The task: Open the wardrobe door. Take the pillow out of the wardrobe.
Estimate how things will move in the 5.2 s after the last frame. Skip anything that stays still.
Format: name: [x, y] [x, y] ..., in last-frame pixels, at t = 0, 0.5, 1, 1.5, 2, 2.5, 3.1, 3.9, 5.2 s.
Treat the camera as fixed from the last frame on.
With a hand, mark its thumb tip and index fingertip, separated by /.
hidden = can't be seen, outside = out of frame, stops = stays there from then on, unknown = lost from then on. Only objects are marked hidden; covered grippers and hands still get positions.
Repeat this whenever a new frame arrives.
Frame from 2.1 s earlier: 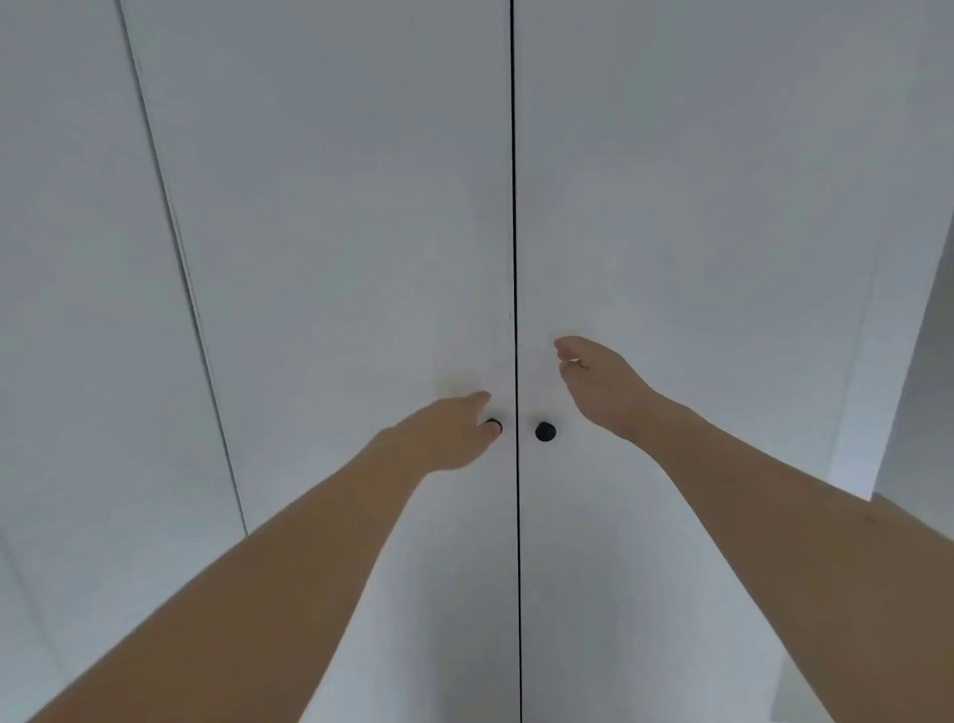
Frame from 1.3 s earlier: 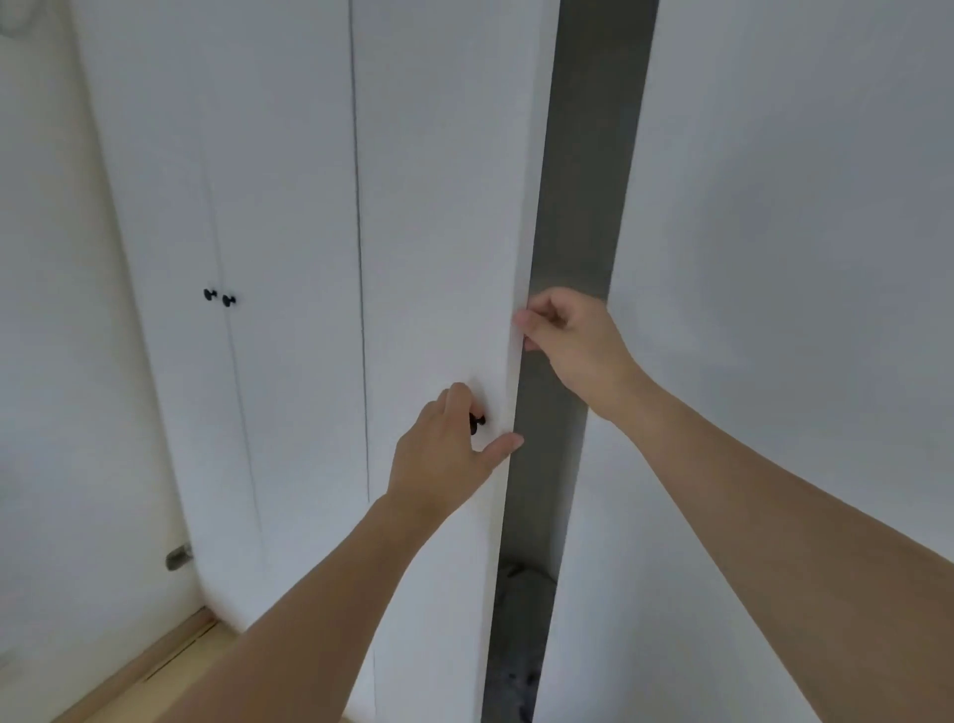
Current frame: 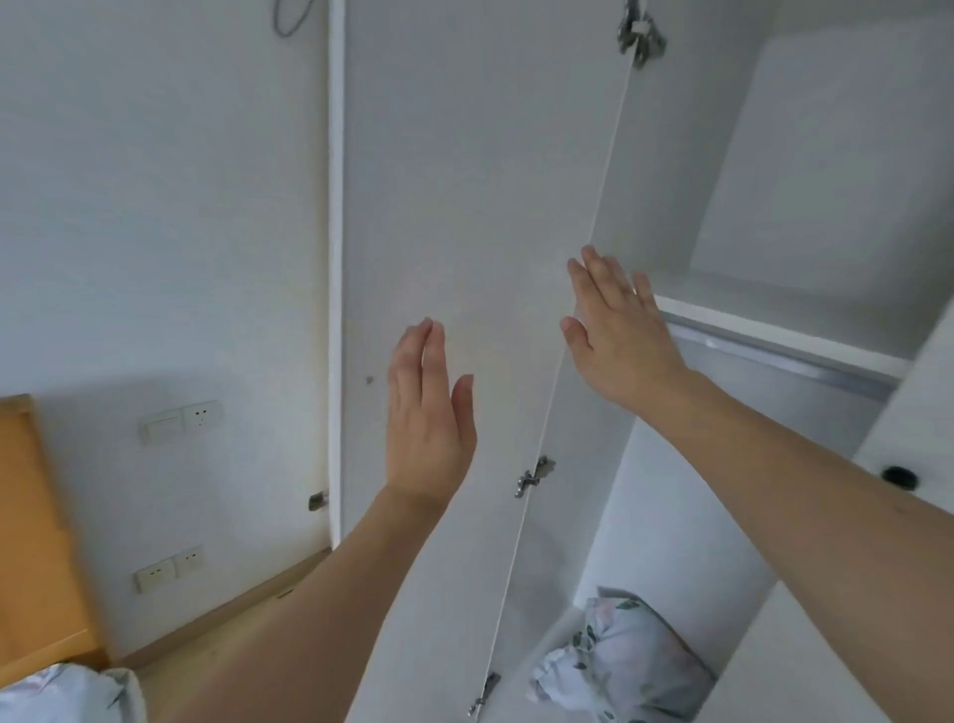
white wardrobe door: [872, 522] [872, 522] outside outside outside hidden outside stops
floral pillow with blue patch: [626, 663] [626, 663] [626, 663] [626, 663] [626, 663] [626, 663] [626, 663] [626, 663] [662, 716]
left hand: [456, 374]/[433, 329] [768, 440]/[741, 403] [857, 472]/[831, 495] outside/[931, 673] unknown
right hand: [571, 314]/[577, 258] [899, 330]/[929, 264] [913, 349]/[935, 368] outside unknown

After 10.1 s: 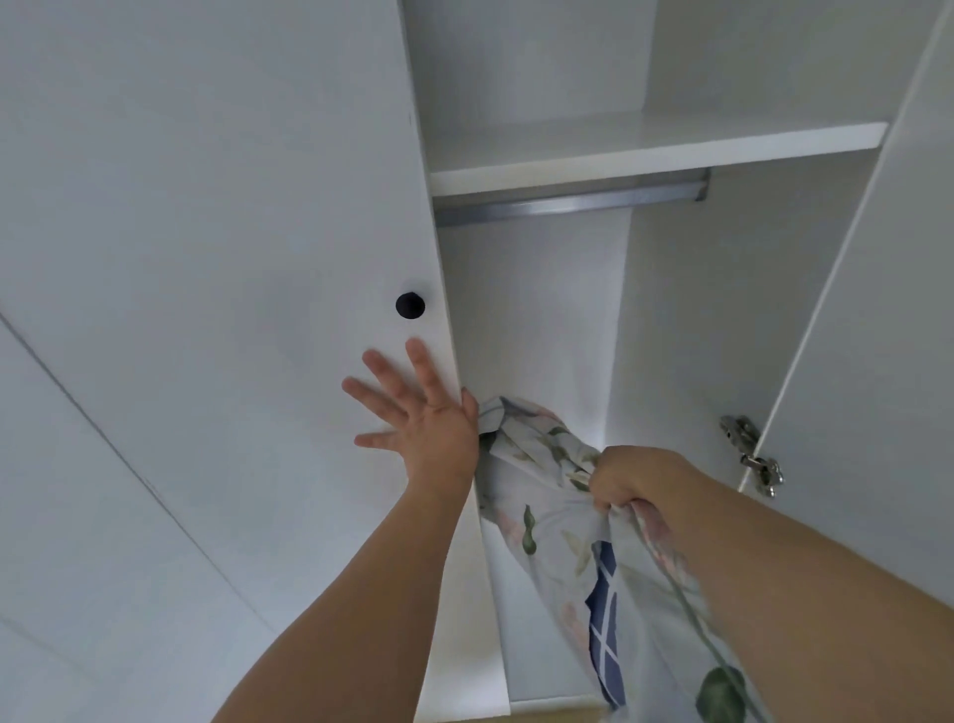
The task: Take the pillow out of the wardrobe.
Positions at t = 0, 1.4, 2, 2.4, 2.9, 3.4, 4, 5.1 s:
white wardrobe door: [238, 313] hidden hidden outside stops
white wardrobe door: [879, 373] [879, 373] outside [785, 457] [618, 325] [609, 314] [600, 322] [561, 318]
floral pillow with blue patch: [619, 574] hidden outside outside outside outside outside outside

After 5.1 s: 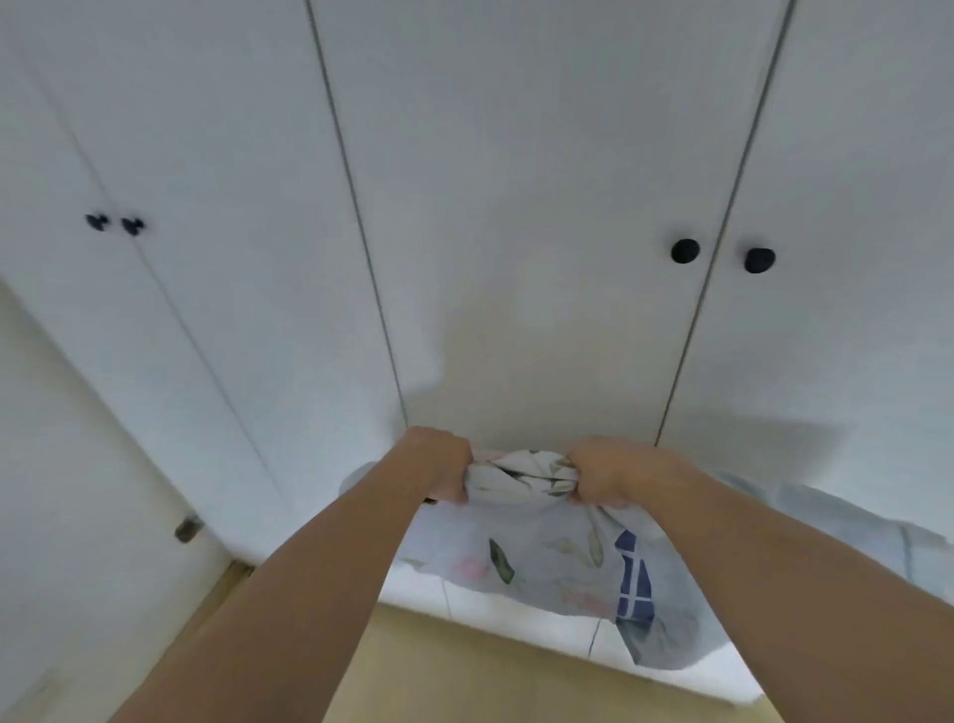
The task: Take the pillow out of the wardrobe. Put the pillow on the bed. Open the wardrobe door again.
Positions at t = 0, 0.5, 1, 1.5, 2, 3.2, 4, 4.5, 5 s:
white wardrobe door: [82, 253] [82, 253] [82, 253] [82, 253] [82, 253] [82, 253] [82, 253] [59, 219] [49, 224]
floral pillow with blue patch: [559, 544] outside outside outside outside outside hidden hidden hidden
left hand: [460, 496]/[450, 482] outside outside unknown
right hand: [571, 493]/[578, 494] [99, 646]/[118, 647] outside outside outside outside [98, 290]/[98, 260] [131, 277]/[135, 273] [133, 271]/[146, 268]

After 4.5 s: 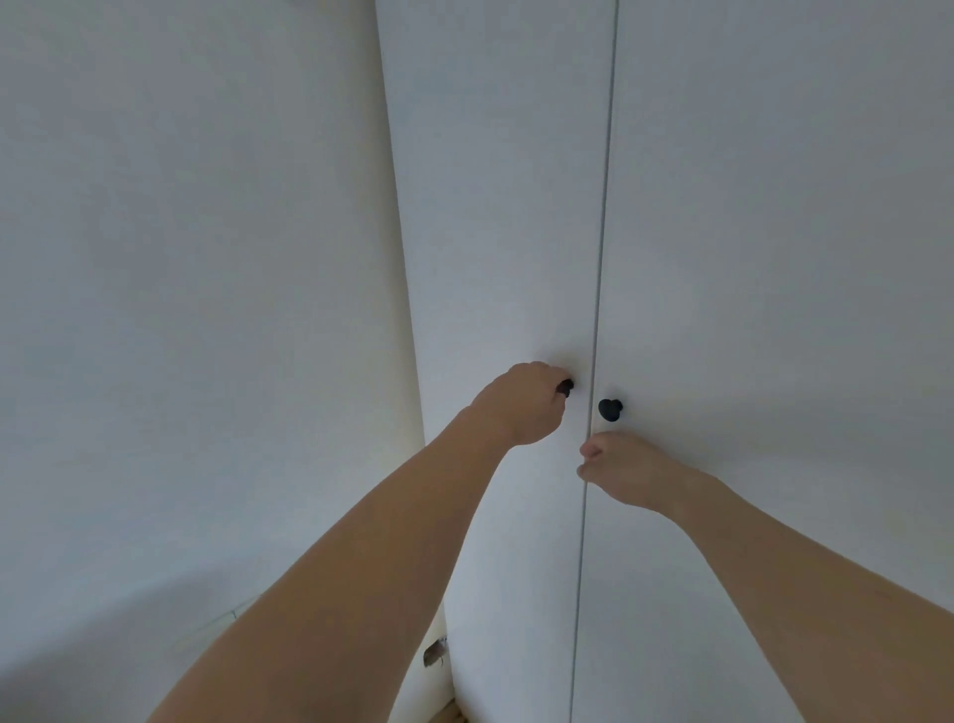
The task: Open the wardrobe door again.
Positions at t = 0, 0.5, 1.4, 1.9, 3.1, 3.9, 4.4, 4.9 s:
white wardrobe door: [504, 358] [495, 371] [346, 377] [307, 374] [340, 317] stops
white wardrobe door: [775, 388] [775, 388] [775, 388] [775, 388] [775, 388] [775, 388] [914, 496] [821, 583]
left hand: [552, 389]/[563, 388] [504, 407]/[538, 396] [348, 398]/[318, 348] [222, 385]/[196, 334] [211, 347]/[180, 315] [578, 407]/[599, 394] [567, 433]/[581, 447] [492, 573]/[490, 570]
right hand: [583, 469]/[577, 455] [591, 465]/[593, 453] [350, 472]/[390, 406] [267, 434]/[298, 334] [345, 331]/[340, 279] [596, 284]/[581, 227] [569, 303]/[570, 247] [487, 410]/[522, 376]

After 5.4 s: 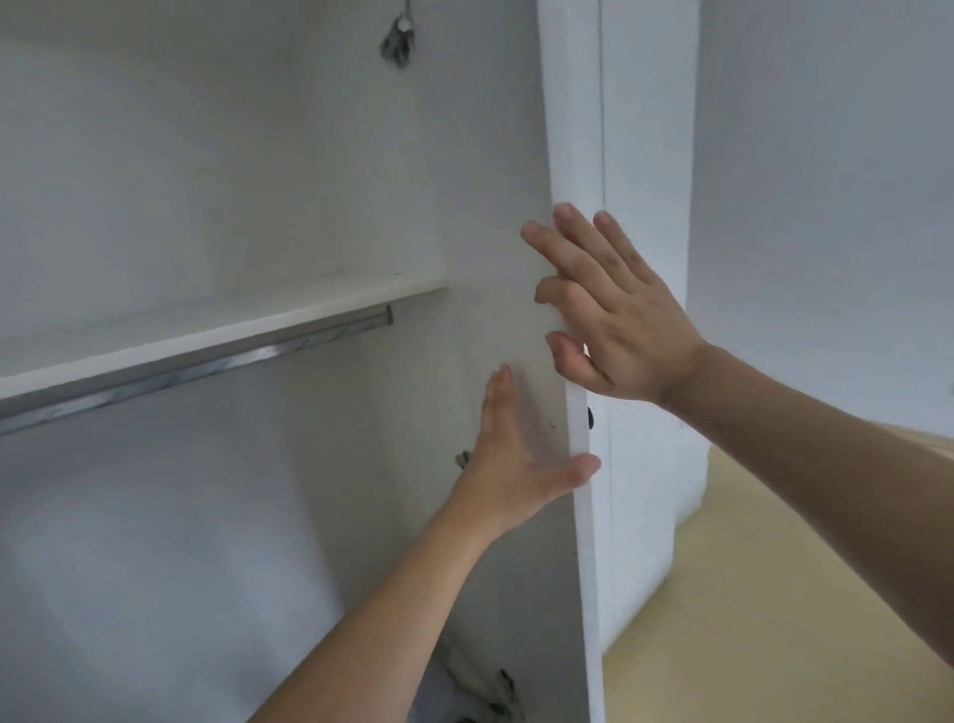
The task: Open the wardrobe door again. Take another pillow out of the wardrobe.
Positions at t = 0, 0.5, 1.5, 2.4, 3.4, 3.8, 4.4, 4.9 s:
white wardrobe door: [514, 358] [566, 340] [465, 391] stops
floral pillow: [281, 711] [281, 711] [281, 711] [281, 711] outside outside [292, 695] [211, 528]
left hand: [602, 458]/[508, 366] [699, 406]/[585, 339] [234, 519]/[179, 483] outside outside outside [309, 714]/[298, 722] [241, 593]/[228, 619]
right hand: [551, 314]/[546, 288] [678, 282]/[665, 209] [267, 456]/[257, 407] [361, 720]/[347, 693] outside outside [347, 697]/[361, 695] [300, 611]/[289, 562]

